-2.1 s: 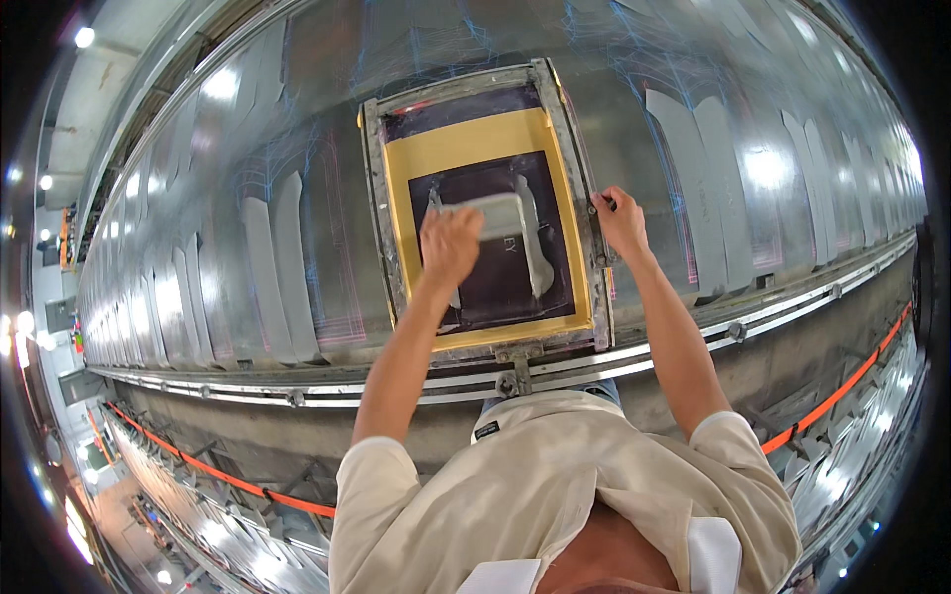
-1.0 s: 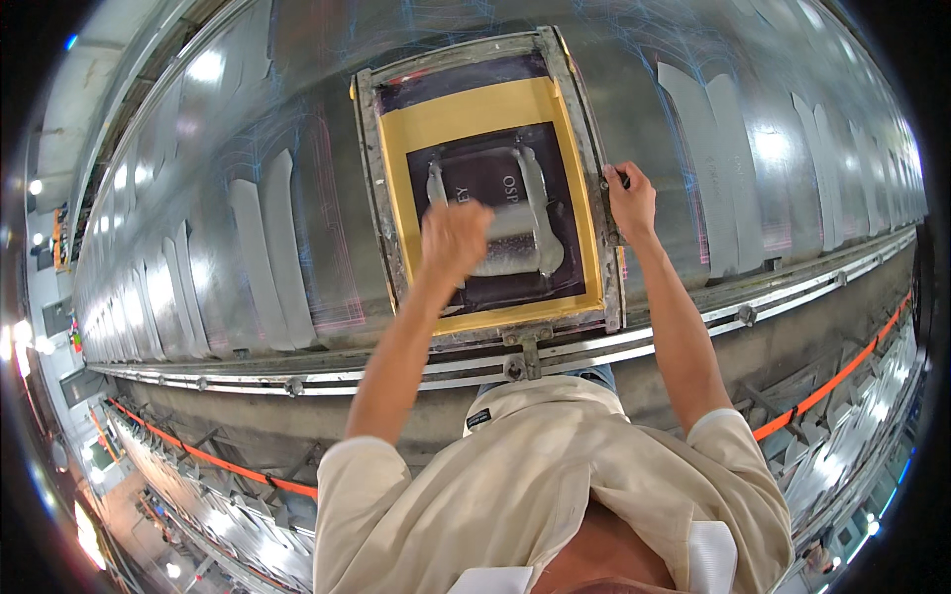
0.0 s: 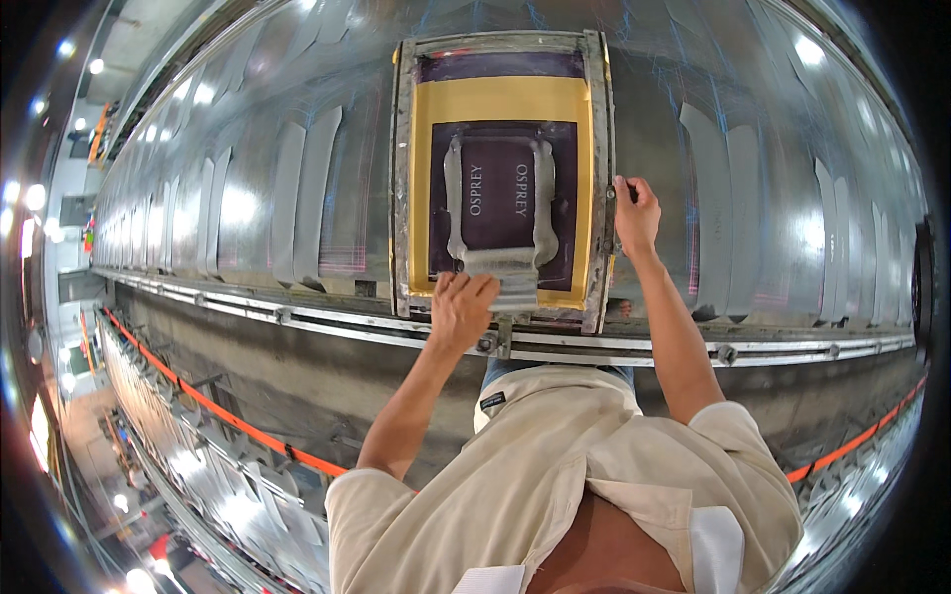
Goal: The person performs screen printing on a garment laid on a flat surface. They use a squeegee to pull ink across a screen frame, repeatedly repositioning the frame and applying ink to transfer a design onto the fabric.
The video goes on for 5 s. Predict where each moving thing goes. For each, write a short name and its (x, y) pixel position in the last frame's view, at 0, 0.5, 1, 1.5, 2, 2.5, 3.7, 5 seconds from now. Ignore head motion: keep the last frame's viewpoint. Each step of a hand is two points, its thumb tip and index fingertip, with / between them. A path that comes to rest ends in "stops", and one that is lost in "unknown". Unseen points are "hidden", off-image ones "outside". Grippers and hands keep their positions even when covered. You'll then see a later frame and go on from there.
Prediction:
metal screen printing frame with yellow border: (501, 178) (497, 184) (502, 177) (500, 185) (506, 178) (505, 185) (498, 181) (317, 172)
small metal squeegee: (498, 290) (494, 168) (502, 253) (498, 221) (510, 261) (498, 284) (496, 176) (299, 266)
left hand: (483, 298)/(490, 286) (477, 171)/(484, 166) (481, 255)/(494, 247) (478, 222)/(489, 216) (491, 266)/(502, 254) (485, 291)/(493, 279) (475, 176)/(486, 168) (293, 274)/(295, 265)
right hand: (618, 178)/(621, 190) (606, 185)/(610, 197) (614, 185)/(619, 196) (613, 185)/(617, 196) (625, 168)/(624, 178) (617, 185)/(619, 197) (613, 180)/(619, 194) (395, 156)/(407, 166)

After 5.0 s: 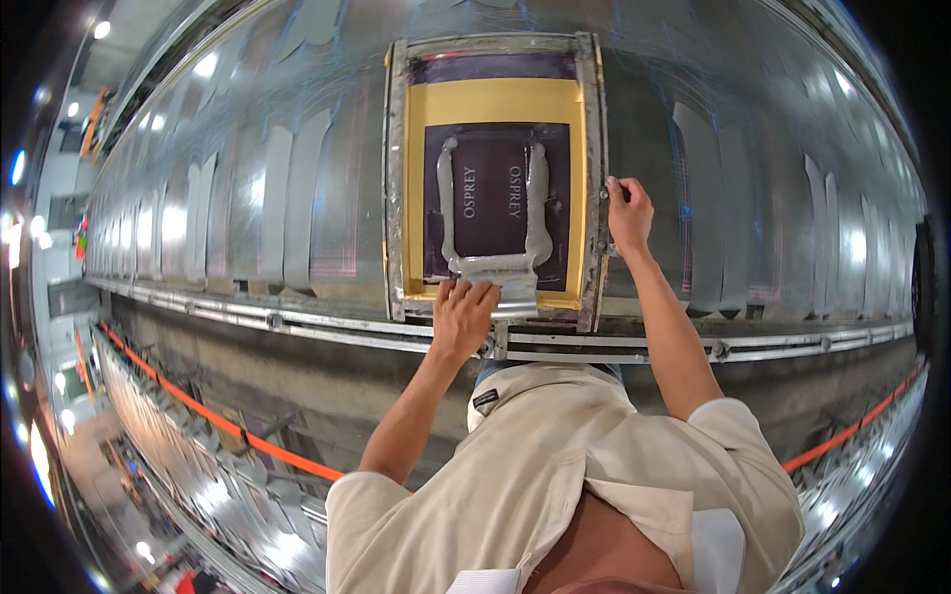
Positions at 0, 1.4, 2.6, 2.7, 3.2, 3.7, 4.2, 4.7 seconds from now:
metal screen printing frame with yellow border: (495, 180) (513, 188) (504, 187) (493, 186) (486, 179) (485, 182) (485, 171) (487, 169)
small metal squeegee: (498, 294) (513, 192) (479, 285) (474, 257) (478, 149) (481, 144) (496, 253) (505, 245)
left hand: (486, 303)/(493, 293) (494, 198)/(507, 189) (462, 285)/(473, 280) (459, 253)/(469, 248) (464, 151)/(465, 148) (461, 151)/(467, 149) (477, 260)/(488, 230) (297, 266)/(301, 230)
right hand: (611, 178)/(614, 189) (627, 188)/(632, 203) (618, 182)/(622, 191) (611, 180)/(616, 192) (608, 180)/(613, 196) (608, 182)/(614, 198) (504, 273)/(503, 236) (535, 268)/(534, 244)

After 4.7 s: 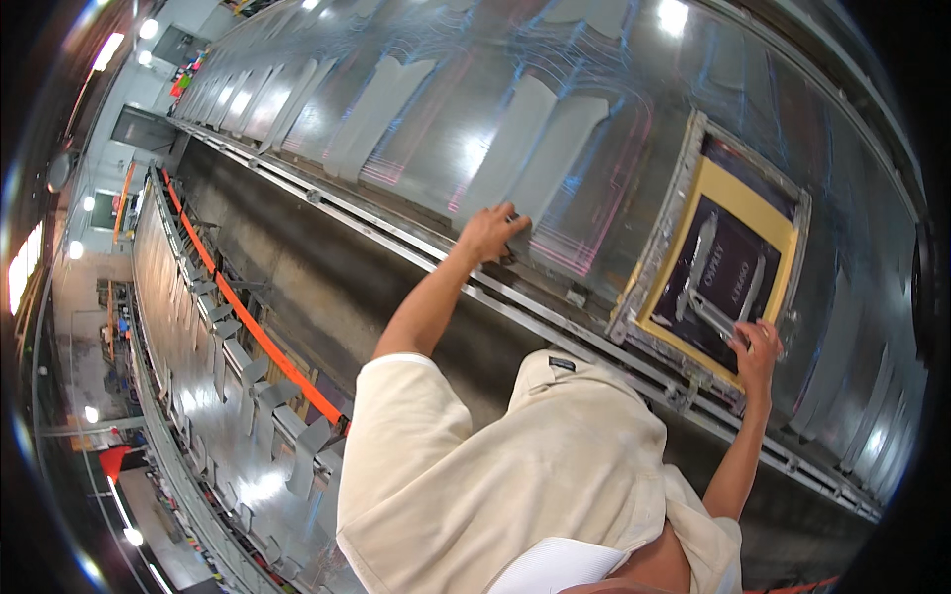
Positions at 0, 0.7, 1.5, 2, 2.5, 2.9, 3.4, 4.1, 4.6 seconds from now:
metal screen printing frame with yellow border: (719, 257) (719, 257) (665, 222) (534, 163) stops
small metal squeegee: (718, 319) (719, 317) (665, 284) (495, 219) (529, 175) (538, 146) (544, 145) (504, 215) (490, 230)
left hand: (502, 249)/(528, 218) (698, 310)/(711, 297) (638, 279)/(648, 271) (477, 228)/(488, 214) (510, 178)/(524, 168) (525, 150)/(533, 140) (527, 150)/(537, 140) (484, 216)/(498, 204) (472, 242)/(484, 228)
right hand: (732, 344)/(739, 327) (719, 333)/(727, 313) (760, 260)/(756, 271) (631, 191)/(633, 204) (630, 201)/(636, 213) (629, 200)/(632, 212) (630, 203)/(634, 215) (641, 188)/(640, 199) (631, 202)/(633, 210)

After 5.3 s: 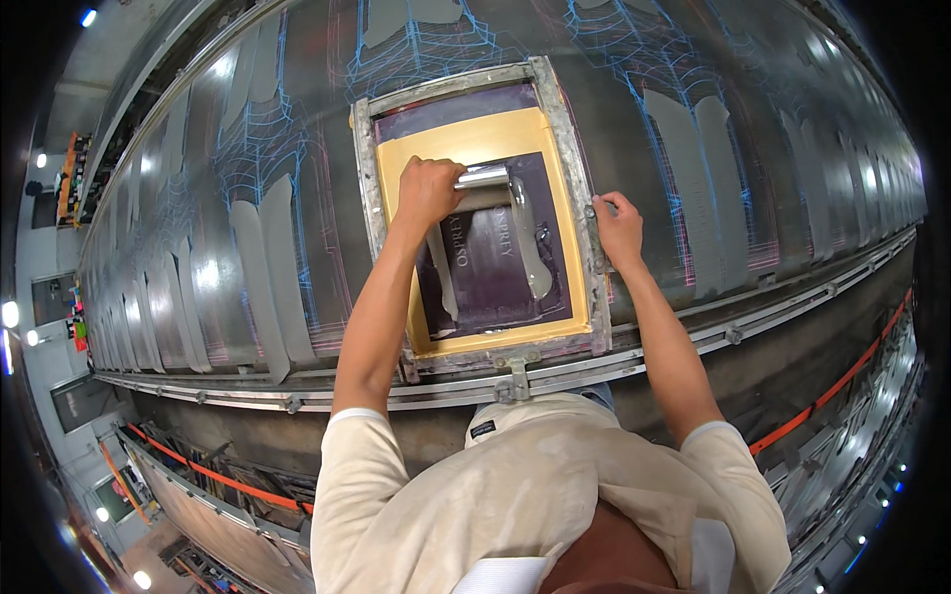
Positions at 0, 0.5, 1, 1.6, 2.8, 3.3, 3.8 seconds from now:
metal screen printing frame with yellow border: (481, 212) (481, 216) (482, 217) (479, 212) (464, 228) (459, 234) (459, 234)
small metal squeegee: (470, 180) (489, 243) (498, 304) (496, 325) (508, 289) (529, 290) (520, 298)
left hand: (458, 196)/(462, 178) (471, 255)/(478, 237) (481, 311)/(493, 291) (479, 331)/(492, 309) (509, 311)/(500, 287) (300, 340)/(296, 334) (295, 340)/(297, 332)
right hand: (595, 199)/(600, 205) (599, 197)/(603, 202) (594, 196)/(597, 200) (598, 193)/(602, 196) (538, 281)/(531, 248) (554, 302)/(544, 277) (541, 308)/(535, 286)

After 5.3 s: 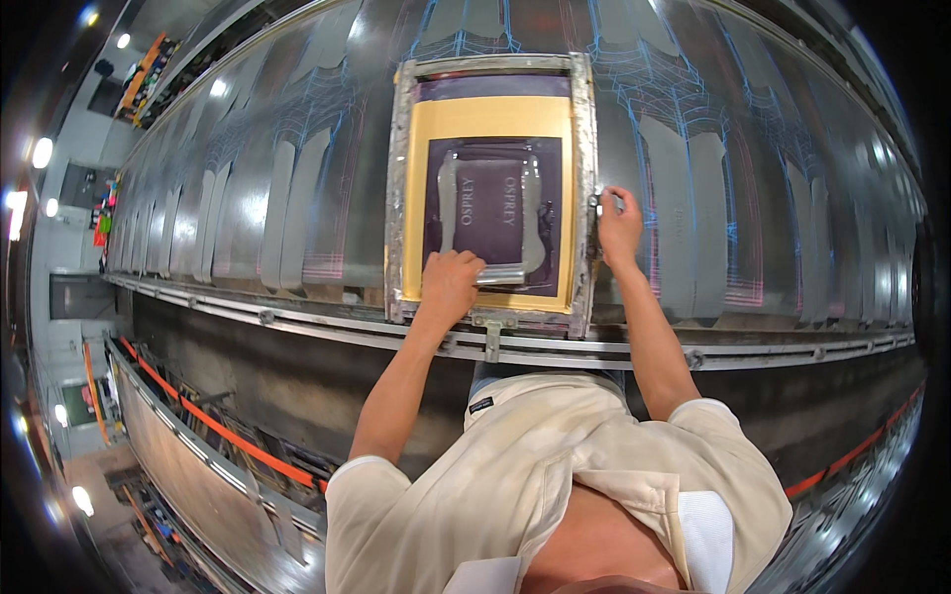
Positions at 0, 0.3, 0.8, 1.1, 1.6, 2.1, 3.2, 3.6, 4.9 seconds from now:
metal screen printing frame with yellow border: (492, 193) (472, 186) (475, 190) (471, 186) (473, 191) (470, 186) (456, 188) (456, 188) (339, 195)
small metal squeegee: (487, 275) (455, 259) (457, 244) (504, 197) (422, 178) (464, 245) (476, 232) (486, 195) (335, 264)
left hand: (473, 283)/(484, 268) (439, 252)/(458, 247) (454, 231)/(470, 236) (485, 193)/(506, 192) (426, 195)/(413, 194) (453, 250)/(452, 238) (454, 238)/(461, 225) (465, 205)/(468, 194) (323, 280)/(325, 264)
right hand: (609, 194)/(611, 196) (582, 190)/(584, 190) (577, 198)/(580, 197) (578, 199)/(580, 199) (584, 202)/(584, 204) (576, 200)/(583, 195) (497, 240)/(496, 229) (505, 205)/(502, 193) (434, 175)/(444, 181)

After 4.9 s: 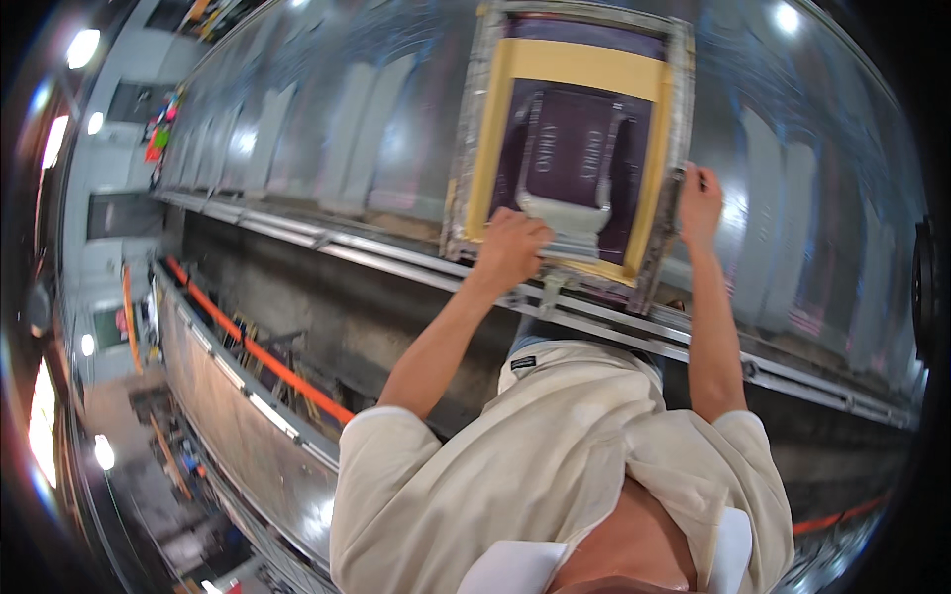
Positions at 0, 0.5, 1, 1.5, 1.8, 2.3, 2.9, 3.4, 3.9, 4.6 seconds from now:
metal screen printing frame with yellow border: (575, 151) (571, 152) (573, 143) (574, 147) (572, 149) (570, 146) (397, 105) (403, 114) stops
small metal squeegee: (559, 239) (567, 217) (580, 118) (580, 144) (577, 136) (560, 227) (391, 173) (382, 198) (407, 102) (405, 113)
left hand: (534, 255)/(548, 237) (544, 220)/(560, 209) (559, 123)/(568, 116) (554, 145)/(565, 140) (556, 137)/(568, 134) (532, 231)/(550, 216) (376, 183)/(383, 168) (367, 204)/(377, 191) (399, 106)/(401, 96) (393, 115)/(398, 111)
right hand: (687, 164)/(687, 172) (687, 174)/(689, 184) (685, 178)/(686, 190) (688, 175)/(689, 185) (685, 178)/(685, 188) (698, 166)/(696, 177) (484, 114)/(492, 121) (490, 118)/(498, 124) (494, 123)/(502, 133) (495, 121)/(504, 132)

